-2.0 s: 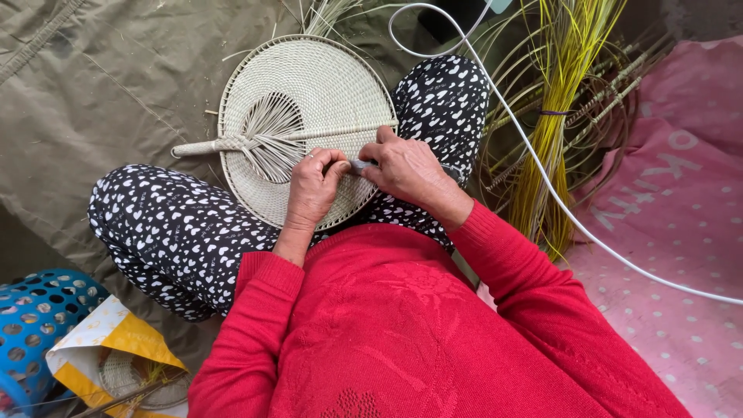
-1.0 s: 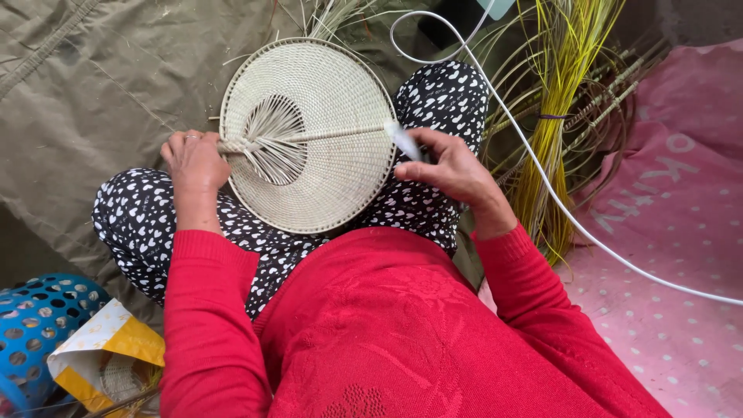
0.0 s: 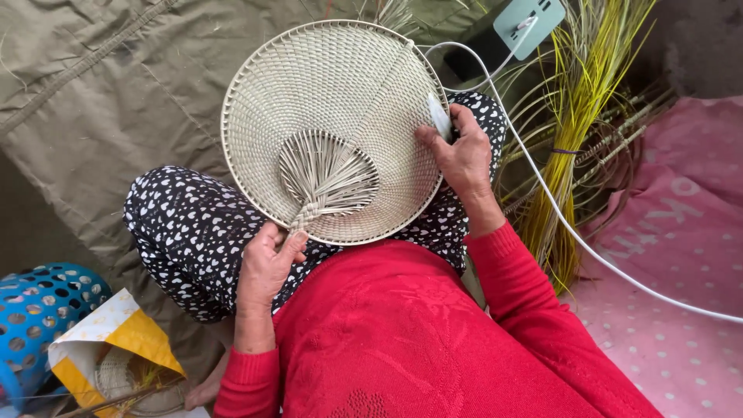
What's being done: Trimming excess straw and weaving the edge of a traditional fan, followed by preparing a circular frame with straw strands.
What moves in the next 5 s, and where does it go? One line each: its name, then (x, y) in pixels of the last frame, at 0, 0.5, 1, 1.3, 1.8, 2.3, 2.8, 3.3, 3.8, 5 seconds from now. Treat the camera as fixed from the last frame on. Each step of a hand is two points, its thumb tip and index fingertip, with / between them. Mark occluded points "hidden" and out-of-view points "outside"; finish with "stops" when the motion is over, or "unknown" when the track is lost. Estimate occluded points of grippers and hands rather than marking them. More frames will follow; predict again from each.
round woven straw fan: (334, 132) (165, 89) (193, 73) (191, 73) (197, 74) outside outside outside outside (87, 48)
black-handled knife: (446, 128) (431, 128) (429, 133) (428, 133) (427, 133) (425, 132) (426, 125) (427, 128) (421, 130) (346, 166)
left hand: (306, 234)/(299, 232) (257, 180)/(262, 179) (261, 143)/(264, 146) (260, 143)/(263, 148) (264, 147)/(267, 147) (89, 159)/(104, 156) (32, 132)/(45, 131) (4, 99)/outside (87, 152)/(74, 146) (267, 178)/(266, 176)
right hand: (413, 130)/(437, 110) (409, 137)/(420, 119) (405, 138)/(419, 121) (405, 137)/(418, 121) (404, 139)/(417, 122) (403, 141)/(414, 125) (407, 134)/(418, 120) (407, 135)/(417, 122) (402, 136)/(411, 123) (337, 160)/(340, 152)

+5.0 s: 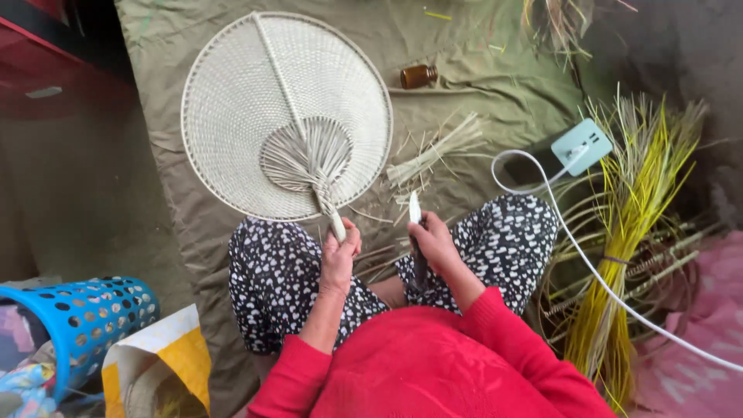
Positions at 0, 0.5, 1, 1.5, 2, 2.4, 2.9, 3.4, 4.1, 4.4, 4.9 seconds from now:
round woven straw fan: (287, 117) (330, 154) (321, 170) (365, 178) (350, 183) (290, 192) (283, 194) (300, 189) (286, 184) (304, 181) (324, 184)
black-handled knife: (417, 232) (421, 229) (428, 223) stops
left hand: (354, 227)/(353, 226) (389, 266)/(387, 262) (390, 269)/(393, 272) (399, 285)/(400, 284) (397, 283)/(400, 288) (373, 288)/(378, 277) (372, 289)/(376, 280) (342, 318)/(345, 312) (334, 322)/(337, 319) (360, 291)/(362, 290) (369, 284)/(371, 287)
right hand: (409, 226)/(412, 221) (374, 238)/(384, 225) (376, 240)/(375, 228) (403, 218)/(380, 200) (396, 236)/(373, 232) (372, 248)/(375, 241) (376, 250)/(375, 245) (377, 251)/(366, 247) (371, 253)/(362, 246) (375, 255)/(365, 247) (378, 261)/(366, 245)

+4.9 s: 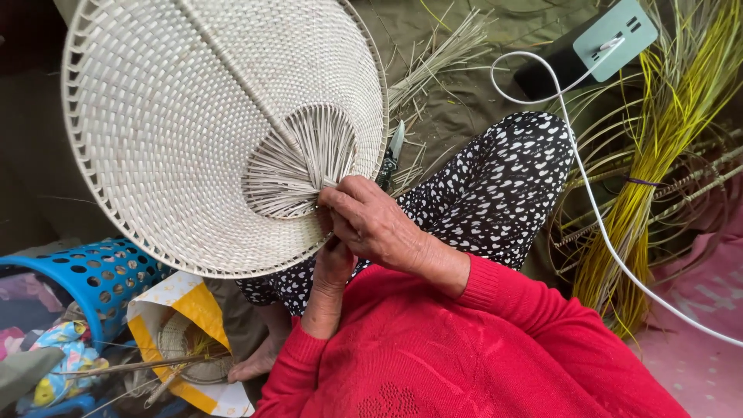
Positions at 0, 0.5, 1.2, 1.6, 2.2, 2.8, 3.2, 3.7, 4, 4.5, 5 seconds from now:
round woven straw fan: (229, 128) (216, 119) (241, 124) (239, 117) (239, 117) (254, 118) (253, 110) (272, 107) (255, 106) (186, 106) (249, 84)
left hand: (349, 228)/(352, 231) (325, 225)/(335, 226) (339, 232)/(344, 221) (326, 217)/(334, 205) (325, 220)/(335, 205) (330, 222)/(337, 208) (319, 212)/(333, 212) (294, 210)/(333, 195) (278, 191)/(322, 179) (290, 182)/(316, 180) (329, 180)/(333, 185)
right hand: (332, 209)/(314, 193) (356, 189)/(339, 189) (334, 205)/(320, 198) (348, 193)/(326, 194) (332, 205)/(313, 205) (336, 203)/(315, 203) (331, 199)/(313, 192) (321, 244)/(297, 186) (326, 228)/(302, 192) (313, 220)/(326, 213) (329, 219)/(338, 220)

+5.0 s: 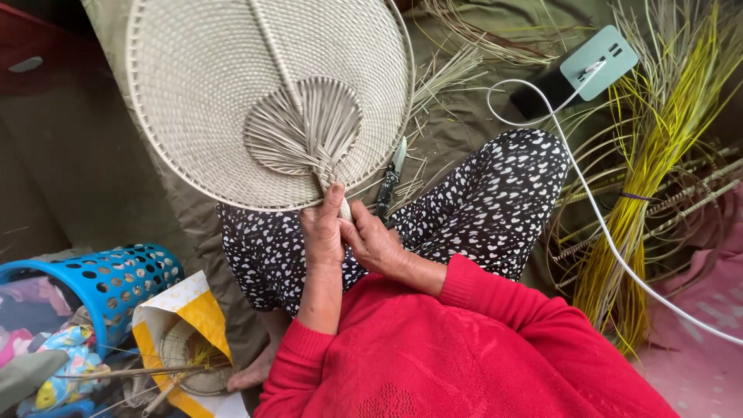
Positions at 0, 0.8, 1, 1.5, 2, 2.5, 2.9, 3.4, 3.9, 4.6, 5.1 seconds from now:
round woven straw fan: (271, 93) (301, 99) (306, 103) (334, 143) (346, 156) (339, 161) (136, 109) (160, 34) (173, 49) stops
black-handled knife: (392, 174) (392, 174) (392, 174) (392, 174) (392, 174) (392, 174) (392, 174) (392, 174) (398, 177) (526, 169) (523, 161)
bunch of short pale straw offcuts: (441, 79) (441, 79) (441, 79) (441, 79) (441, 79) (441, 79) (441, 79) (441, 79) (441, 79) (452, 66) (391, 78)
left hand: (340, 185)/(342, 191) (345, 194)/(346, 192) (319, 209)/(317, 208) (301, 233)/(301, 248) (294, 246)/(290, 249) (280, 247)/(276, 236) (178, 190)/(184, 195) (234, 131)/(223, 120) (350, 126)/(344, 110) (423, 102)/(400, 70) (358, 123)/(355, 120)
right hand: (338, 224)/(346, 225) (355, 218)/(358, 219) (404, 162)/(412, 147) (421, 103)/(421, 89) (378, 127)/(413, 77) (387, 123)/(420, 84) (446, 146)/(448, 135) (439, 153)/(439, 147) (388, 190)/(410, 192) (519, 174)/(510, 188) (520, 165)/(512, 180)

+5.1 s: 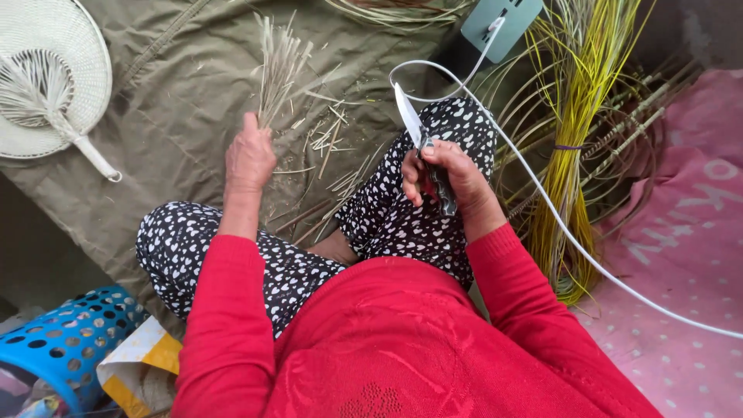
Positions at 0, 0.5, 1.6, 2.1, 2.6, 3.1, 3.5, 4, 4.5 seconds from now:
black-handled knife: (426, 149) (422, 148) (421, 148) (420, 145) (420, 146) (420, 140) (416, 134) (421, 116) (436, 124)
bunch of short pale straw offcuts: (274, 84) (362, 169) (291, 143) (311, 153) (332, 177) (154, 182) outside outside hidden
left hand: (267, 130)/(263, 128) (346, 212)/(339, 178) (292, 176)/(288, 174) (316, 206)/(292, 171) (300, 204)/(297, 195) (223, 193)/(228, 207) (26, 351)/(20, 344) outside (147, 391)/(116, 397)
right hand: (427, 151)/(425, 167) (419, 155)/(418, 168) (415, 155)/(415, 168) (413, 155)/(414, 167) (412, 154)/(412, 167) (411, 145)/(409, 158) (397, 149)/(397, 159) (393, 131)/(395, 132) (408, 136)/(409, 141)

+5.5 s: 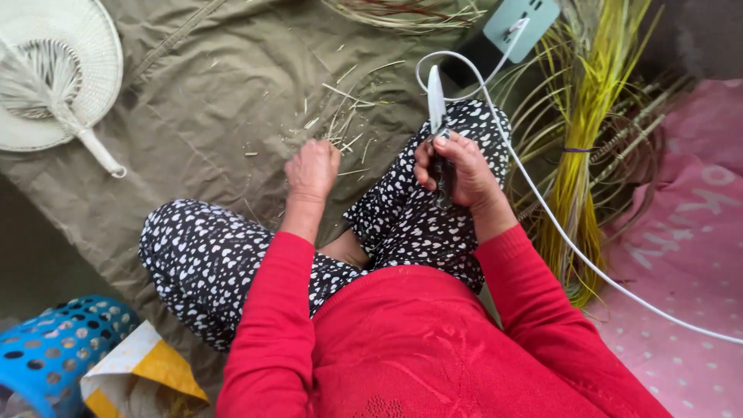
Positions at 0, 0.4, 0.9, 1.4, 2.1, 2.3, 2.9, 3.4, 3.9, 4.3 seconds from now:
small loose straw scraps: (340, 122) (346, 127) (379, 99) (355, 151) (337, 160) (349, 170) (351, 167) (316, 171) (314, 167) (322, 167)
left hand: (333, 150)/(328, 159) (250, 137)/(209, 143) (378, 63)/(347, 29) (364, 138)/(368, 123) (348, 135)/(350, 115) (365, 129)/(357, 94) (385, 85)/(385, 49) (261, 173)/(255, 148) (301, 173)/(262, 173) (328, 206)/(283, 148)

